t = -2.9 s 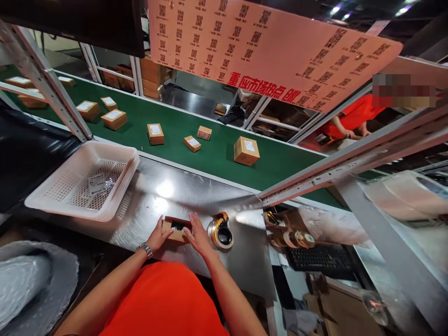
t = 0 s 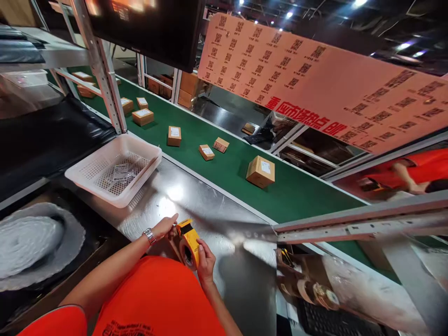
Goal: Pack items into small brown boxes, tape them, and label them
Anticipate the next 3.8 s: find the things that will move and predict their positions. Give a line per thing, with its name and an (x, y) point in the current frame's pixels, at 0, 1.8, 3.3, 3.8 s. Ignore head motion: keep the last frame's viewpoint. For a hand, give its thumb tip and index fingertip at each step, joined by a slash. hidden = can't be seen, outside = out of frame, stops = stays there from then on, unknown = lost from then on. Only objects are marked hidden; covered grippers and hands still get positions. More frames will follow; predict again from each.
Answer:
small brown cardboard box: (174, 240) (184, 246) (161, 226) (171, 234)
yellow tape dispenser: (188, 244) (203, 279) (176, 238) (188, 246)
left hand: (180, 214)/(177, 227) (172, 245)/(180, 236) (153, 238)/(166, 210) (159, 242)/(175, 220)
right hand: (200, 246)/(194, 242) (206, 295)/(204, 278) (180, 249)/(176, 237) (192, 257)/(186, 244)

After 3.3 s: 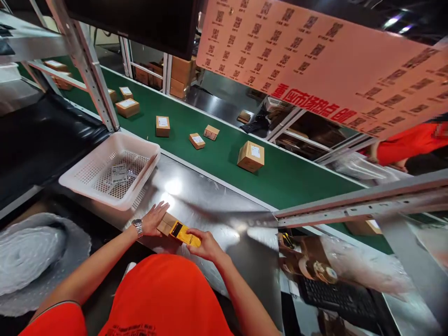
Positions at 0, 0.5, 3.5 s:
small brown cardboard box: (168, 225) (178, 232) (200, 228)
yellow tape dispenser: (186, 237) (198, 243) (240, 251)
white shipping label: (119, 173) (119, 173) (181, 219)
left hand: (160, 237)/(170, 209) (167, 241)/(180, 217) (169, 227)/(178, 220)
right hand: (190, 247)/(185, 235) (202, 254)/(195, 241) (169, 230)/(172, 224)

